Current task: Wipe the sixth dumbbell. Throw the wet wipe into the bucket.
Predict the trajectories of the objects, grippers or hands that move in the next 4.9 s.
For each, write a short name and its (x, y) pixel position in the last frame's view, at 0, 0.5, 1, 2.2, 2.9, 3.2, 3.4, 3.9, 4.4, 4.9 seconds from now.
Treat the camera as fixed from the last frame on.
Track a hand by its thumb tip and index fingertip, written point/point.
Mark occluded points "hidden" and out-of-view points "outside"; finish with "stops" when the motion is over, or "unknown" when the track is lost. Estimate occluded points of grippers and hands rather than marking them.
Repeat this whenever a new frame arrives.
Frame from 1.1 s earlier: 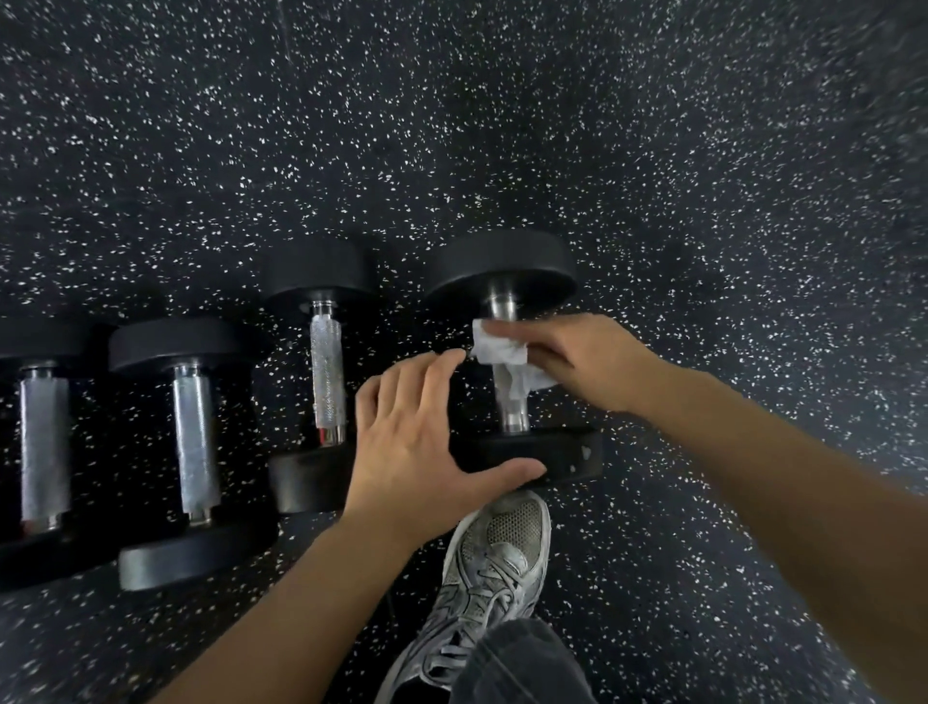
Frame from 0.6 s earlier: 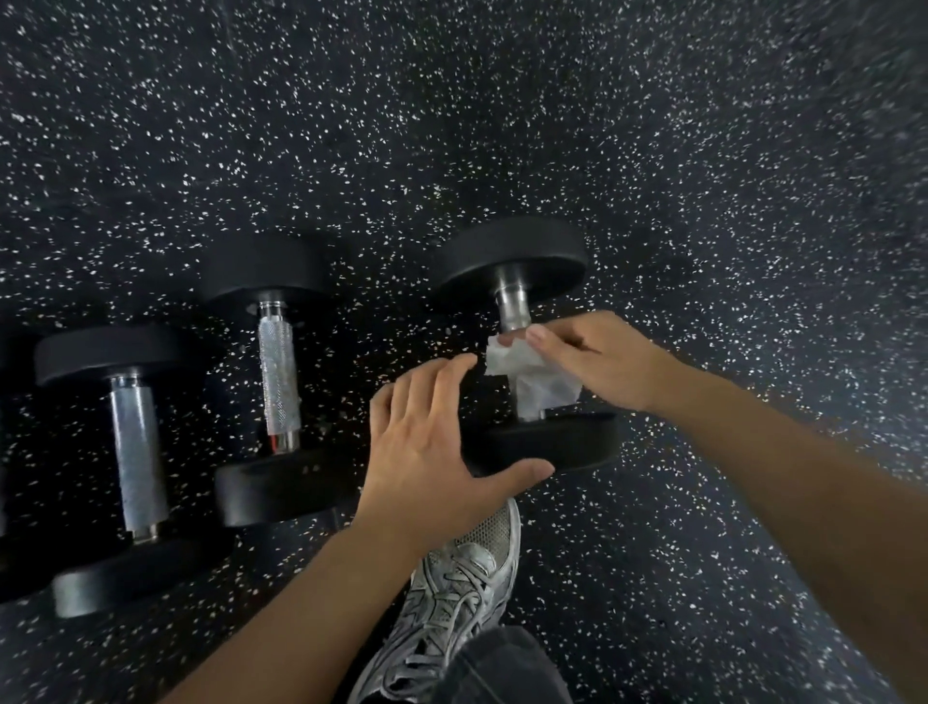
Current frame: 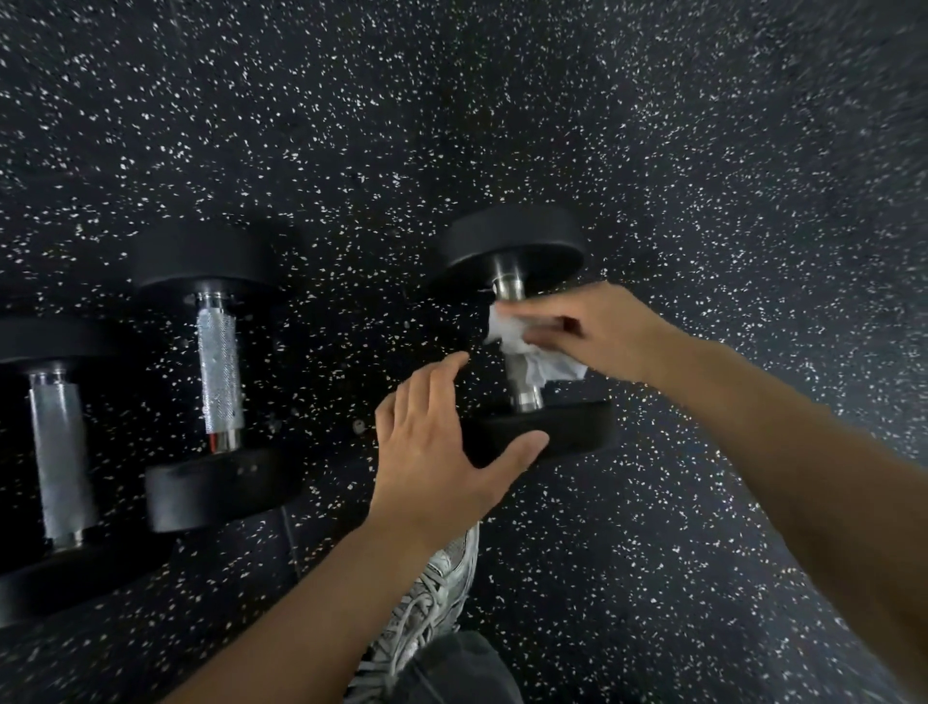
white wet wipe: (531, 348) (567, 367) (584, 385) (425, 348) (374, 331) (380, 388) (355, 401) hidden hidden hidden
black dumbbell with chrome handle: (518, 343) (553, 334) (572, 327) (422, 356) (374, 361) (367, 348) (354, 352) (354, 352) hidden hidden
left hand: (541, 432)/(466, 350) (586, 396)/(504, 326) (638, 411)/(531, 321) (382, 437)/(311, 320) (386, 447)/(321, 320) (383, 454)/(306, 310) (310, 469)/(218, 274) unknown
right hand: (529, 335)/(499, 299) (555, 347)/(527, 330) (575, 369)/(549, 361) (425, 327)/(394, 306) (365, 323)/(340, 294) (374, 381)/(345, 369) (341, 403)/(316, 389) unknown

